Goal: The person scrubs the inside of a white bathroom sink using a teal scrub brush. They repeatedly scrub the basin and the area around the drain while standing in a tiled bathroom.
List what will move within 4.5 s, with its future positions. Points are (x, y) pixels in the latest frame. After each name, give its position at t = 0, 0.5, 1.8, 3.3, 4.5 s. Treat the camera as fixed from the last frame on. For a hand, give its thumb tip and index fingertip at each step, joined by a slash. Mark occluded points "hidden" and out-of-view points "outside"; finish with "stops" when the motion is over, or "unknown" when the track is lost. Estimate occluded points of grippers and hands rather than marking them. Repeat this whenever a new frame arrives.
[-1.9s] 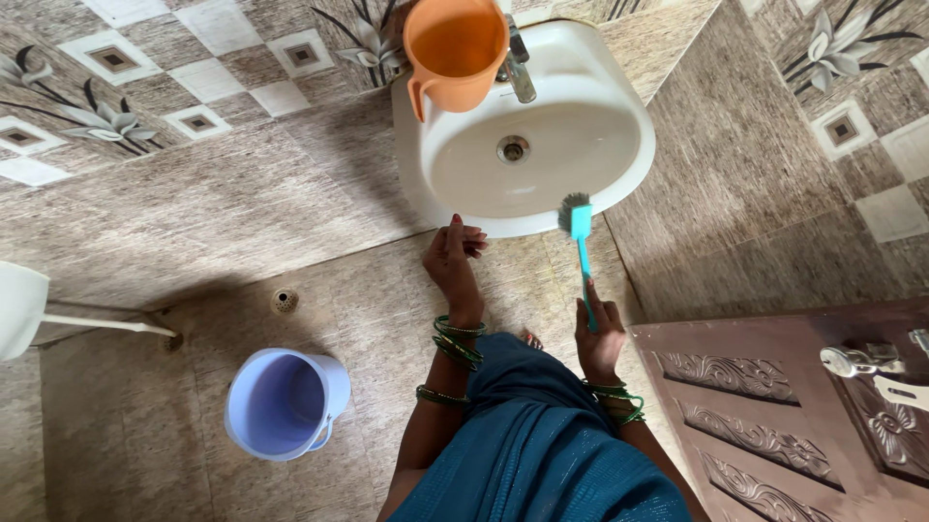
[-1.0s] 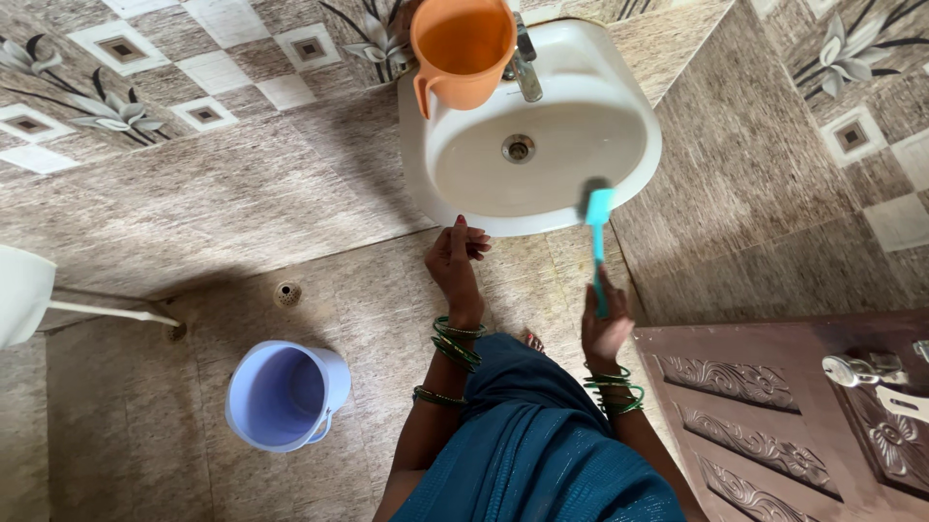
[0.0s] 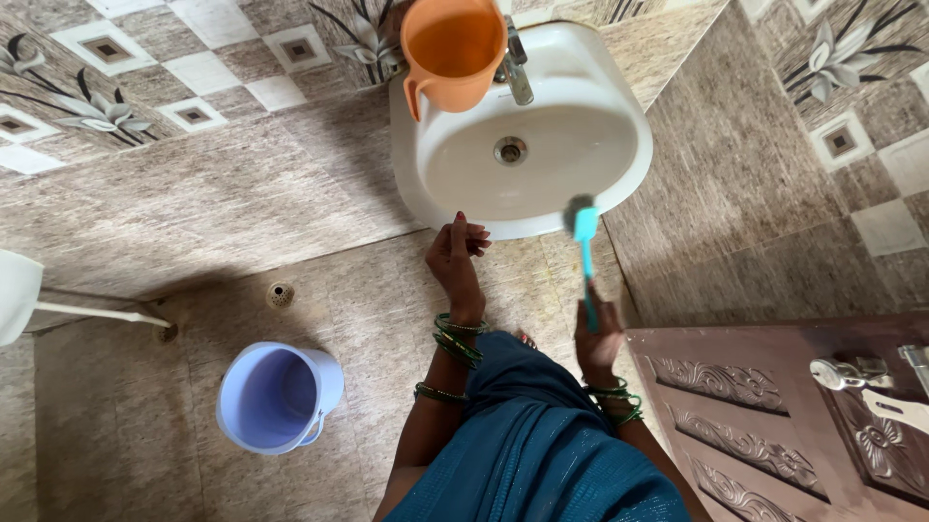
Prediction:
teal scrub brush: (586, 252) (582, 248) (453, 246) (455, 237) (425, 229)
left hand: (458, 216)/(477, 230) (451, 217)/(472, 229) (396, 233)/(421, 237) (375, 246)/(399, 249) (389, 241)/(413, 245)
right hand: (578, 302)/(587, 281) (575, 297)/(582, 278) (502, 276)/(481, 256) (496, 275)/(477, 251) (470, 269)/(450, 243)

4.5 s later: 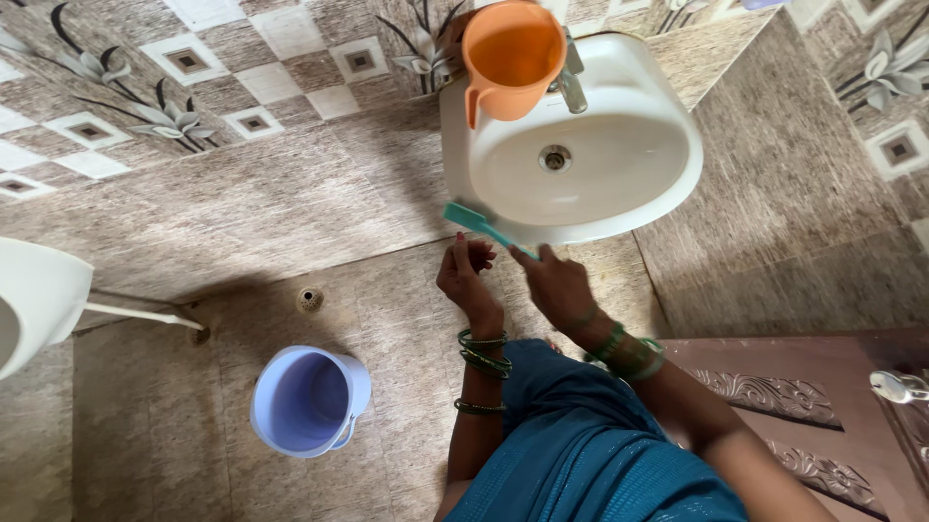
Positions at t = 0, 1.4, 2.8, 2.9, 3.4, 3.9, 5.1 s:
teal scrub brush: (489, 231) (572, 268) (545, 247) (556, 249) (709, 189) (727, 157) (672, 71)
left hand: (457, 240)/(480, 245) (432, 251)/(454, 261) (489, 227)/(509, 235) (497, 225)/(518, 230) (529, 211)/(552, 222) (611, 127)/(605, 94) (566, 93)/(565, 80)
right hand: (532, 271)/(514, 245) (613, 315)/(596, 286) (588, 291)/(578, 265) (598, 294)/(588, 266) (714, 239)/(725, 217) (743, 195)/(745, 176) (697, 101)/(694, 83)

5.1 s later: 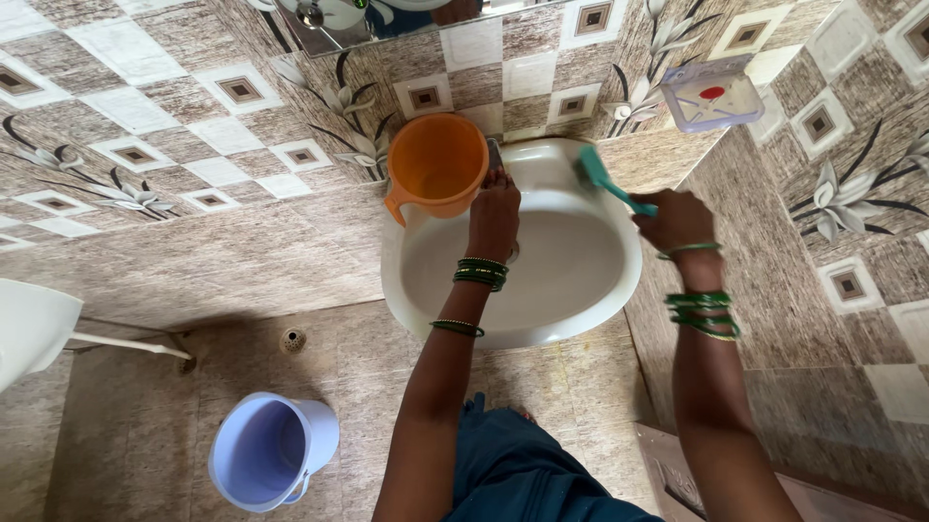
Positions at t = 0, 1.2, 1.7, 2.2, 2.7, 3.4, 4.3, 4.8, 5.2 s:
teal scrub brush: (611, 187) (572, 165) (547, 167) (551, 169) (544, 169) (583, 174) (561, 177) (581, 184) (573, 175)
right hand: (634, 220)/(633, 201) (602, 191)/(590, 172) (585, 189)/(572, 173) (586, 189)/(575, 175) (579, 192)/(573, 176) (615, 192)/(607, 179) (593, 200)/(582, 186) (609, 209)/(609, 204) (600, 207)/(597, 198)

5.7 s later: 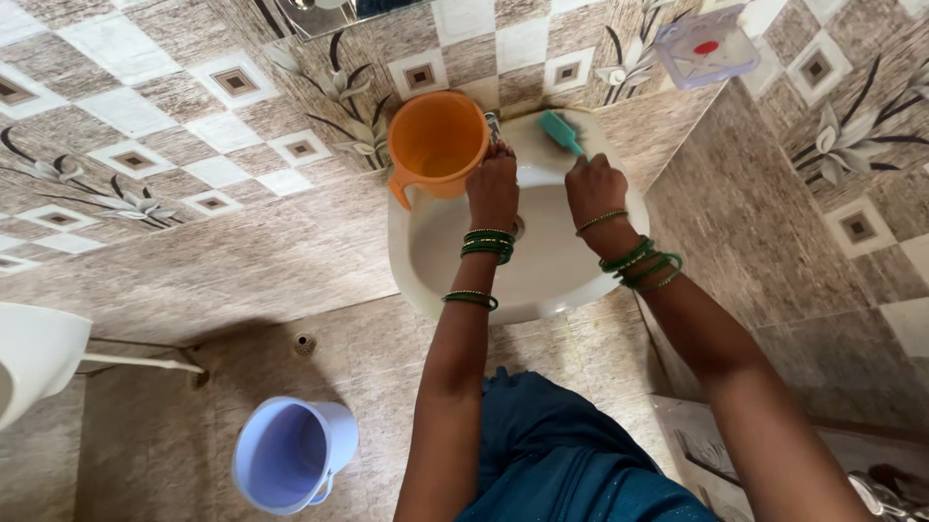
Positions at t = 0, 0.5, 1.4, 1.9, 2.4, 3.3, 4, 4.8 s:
teal scrub brush: (572, 145) (581, 140) (556, 159) (538, 148) (537, 149) (557, 139) (568, 129) (593, 115)
right hand: (585, 172)/(589, 167) (608, 171)/(606, 165) (593, 178)/(579, 163) (567, 178)/(562, 172) (562, 175)/(554, 161) (581, 159)/(572, 147) (605, 132)/(591, 130) (625, 110)/(616, 109)

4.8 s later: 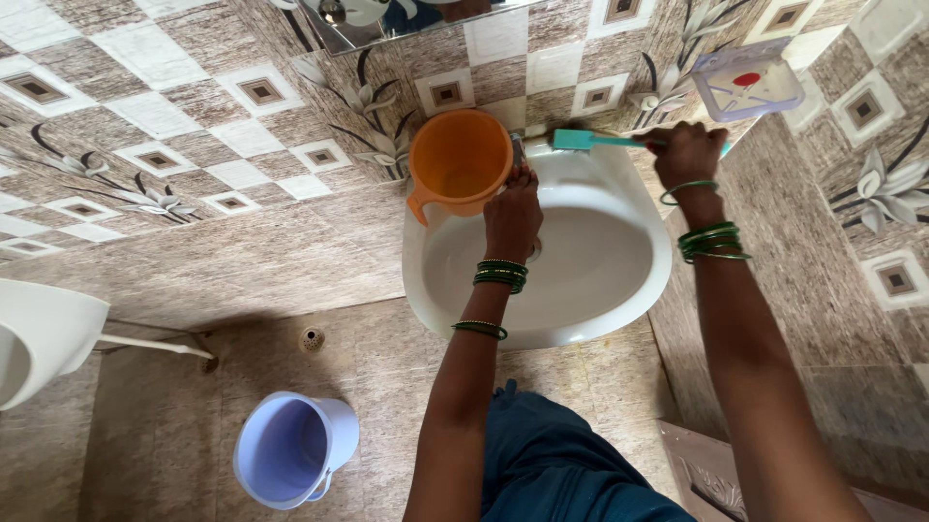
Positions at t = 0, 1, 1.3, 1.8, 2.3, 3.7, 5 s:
teal scrub brush: (614, 141) (624, 146) (652, 154) (671, 151) (662, 166) (559, 162) (480, 261)
left hand: (528, 189)/(533, 175) (525, 189)/(529, 176) (526, 185)/(529, 174) (521, 188)/(526, 171) (522, 185)/(524, 172) (522, 192)/(524, 173) (477, 290)/(472, 290)
right hand: (647, 138)/(638, 137) (667, 157)/(654, 151) (692, 168)/(684, 164) (707, 158)/(690, 153) (697, 179)/(693, 176) (598, 186)/(584, 170) (515, 281)/(502, 268)

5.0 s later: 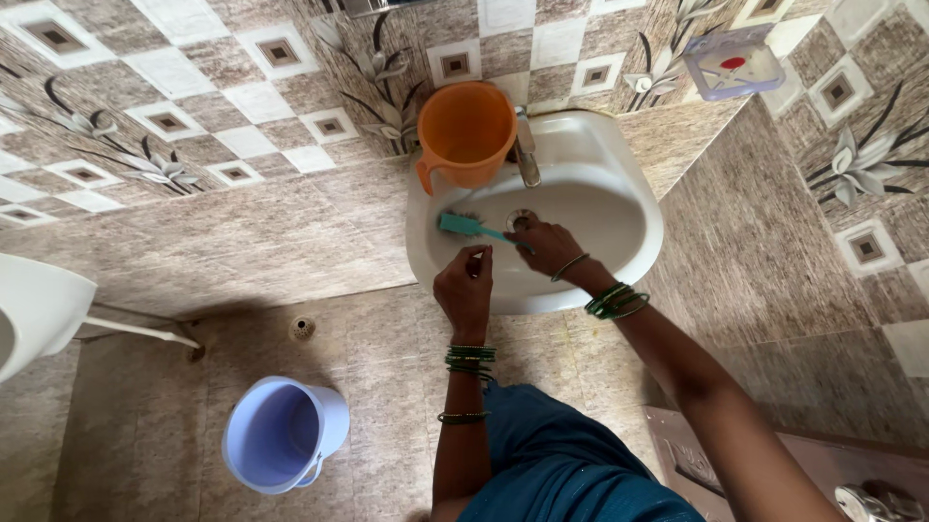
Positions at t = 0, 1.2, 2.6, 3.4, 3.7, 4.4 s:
teal scrub brush: (486, 231) (520, 205) (505, 216) (513, 251) (524, 221) (477, 253)
left hand: (488, 249)/(483, 249) (462, 262)/(458, 261) (467, 267)/(463, 265) (473, 274)/(469, 274) (473, 274)/(470, 274) (448, 273)/(444, 269)
right hand: (520, 249)/(507, 237) (558, 218)/(543, 210) (541, 229)/(531, 218) (540, 261)/(541, 266) (545, 241)/(543, 233) (501, 266)/(502, 266)

